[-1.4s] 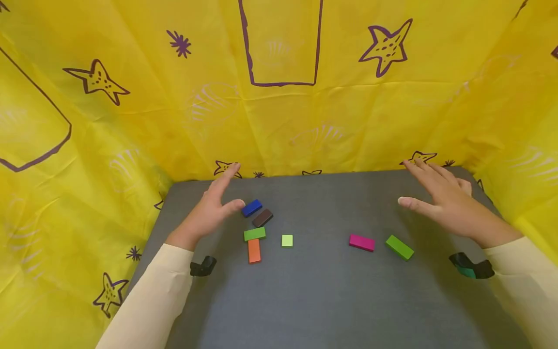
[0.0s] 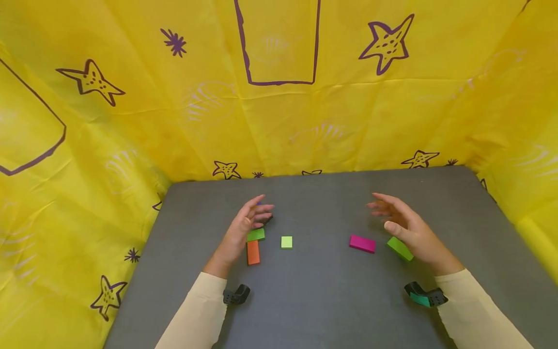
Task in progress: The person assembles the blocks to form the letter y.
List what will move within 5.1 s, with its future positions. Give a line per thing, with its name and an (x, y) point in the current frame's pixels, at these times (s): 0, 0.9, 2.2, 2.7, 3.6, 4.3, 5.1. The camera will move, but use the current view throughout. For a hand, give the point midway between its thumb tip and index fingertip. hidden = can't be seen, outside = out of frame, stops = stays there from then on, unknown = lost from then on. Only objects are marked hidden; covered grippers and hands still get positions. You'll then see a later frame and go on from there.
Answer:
small lime square block: (287, 242) (287, 242) (287, 236) (297, 230) (303, 221) (306, 223) (313, 228)
magenta block: (363, 243) (363, 243) (361, 238) (355, 230) (331, 217) (328, 217) (325, 218)
left hand: (254, 206) (288, 236) (287, 237) (297, 232) (305, 223) (304, 227) (310, 232)
right hand: (377, 210) (352, 238) (353, 241) (347, 233) (322, 219) (333, 216) (328, 217)

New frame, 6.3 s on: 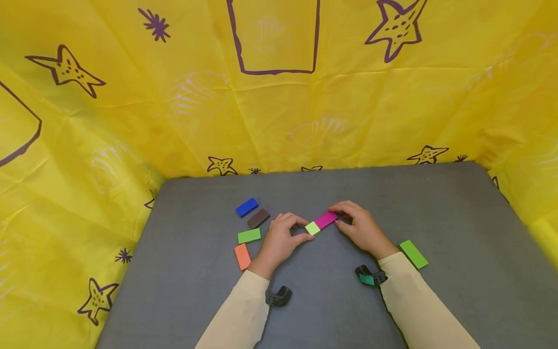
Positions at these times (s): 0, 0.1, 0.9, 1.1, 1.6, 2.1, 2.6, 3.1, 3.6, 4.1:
left hand: (308, 232) (309, 233) (310, 234) (311, 235) (312, 236) (320, 247) (323, 252) stops
right hand: (330, 217) (330, 217) (328, 218) (328, 218) (333, 214) (367, 205) (398, 210) (418, 224) (411, 243) (407, 253)

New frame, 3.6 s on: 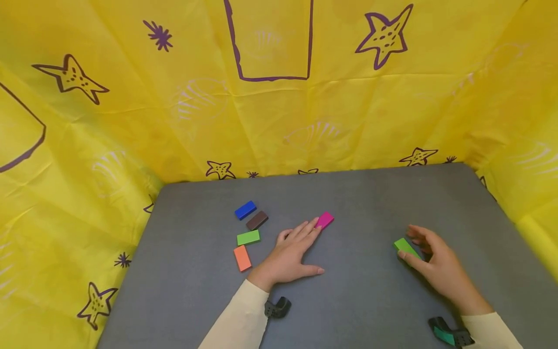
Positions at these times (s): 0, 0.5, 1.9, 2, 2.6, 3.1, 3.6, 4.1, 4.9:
green rectangular block: (406, 249) (407, 250) (399, 240) (397, 237) (383, 225) (369, 217) (356, 217) (346, 213) (339, 207)
right hand: (404, 240) (400, 250) (396, 241) (394, 238) (379, 226) (364, 218) (350, 217) (343, 214) (343, 206)

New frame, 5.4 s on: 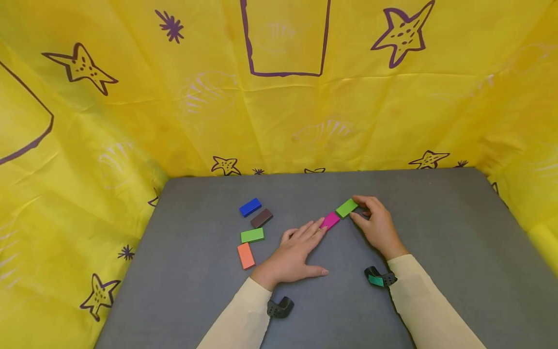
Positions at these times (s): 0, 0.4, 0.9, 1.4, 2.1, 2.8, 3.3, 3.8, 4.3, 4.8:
right hand: (350, 207) (349, 208) (348, 209) (348, 210) (349, 211) (325, 239) (313, 253) stops

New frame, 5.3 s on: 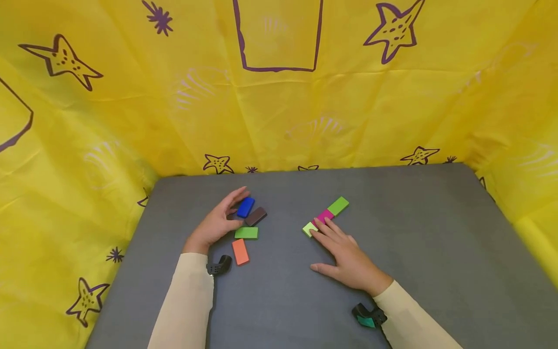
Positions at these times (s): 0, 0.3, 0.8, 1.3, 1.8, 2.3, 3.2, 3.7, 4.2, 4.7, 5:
blue block: (246, 207) (244, 208) (241, 205) (239, 203) (243, 196) (261, 198) (292, 200) (304, 206) (304, 210) stops
left hand: (240, 205) (242, 206) (238, 203) (235, 200) (238, 196) (255, 198) (287, 199) (300, 207) (300, 210) stops

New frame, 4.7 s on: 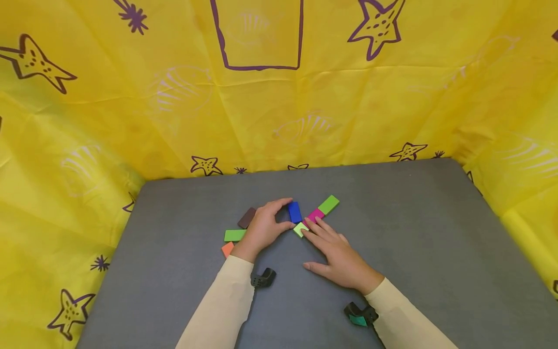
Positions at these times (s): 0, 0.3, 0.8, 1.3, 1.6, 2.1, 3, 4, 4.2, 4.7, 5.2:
left hand: (290, 212) (291, 213) (291, 213) (290, 213) (287, 211) (270, 196) (223, 192) (232, 199) (237, 203) (242, 213) (251, 215)

